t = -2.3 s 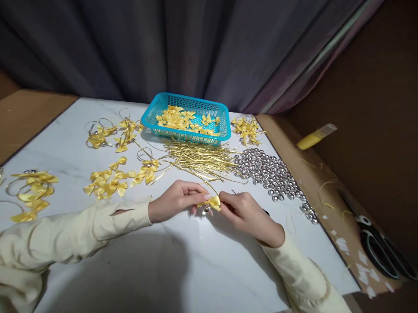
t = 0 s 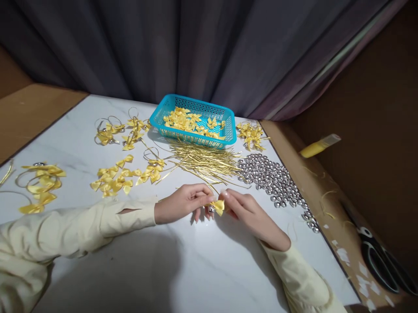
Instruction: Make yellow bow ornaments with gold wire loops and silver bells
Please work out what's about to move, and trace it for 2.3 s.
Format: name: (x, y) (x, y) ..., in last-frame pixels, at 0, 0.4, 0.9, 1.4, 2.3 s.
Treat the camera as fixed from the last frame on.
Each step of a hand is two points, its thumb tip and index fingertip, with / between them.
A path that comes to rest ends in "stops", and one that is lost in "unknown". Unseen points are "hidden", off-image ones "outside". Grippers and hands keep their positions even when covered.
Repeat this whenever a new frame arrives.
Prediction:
yellow bow with silver bell and gold wire: (216, 207) (216, 211) (215, 220) (218, 212) (214, 215)
left hand: (217, 198)/(214, 205) (217, 199)/(210, 202) (217, 206)/(212, 212) (219, 201)/(215, 203) (219, 205)/(206, 222)
right hand: (221, 192)/(222, 210) (221, 207)/(214, 202) (217, 217)/(215, 226) (227, 211)/(229, 227) (225, 222)/(215, 214)

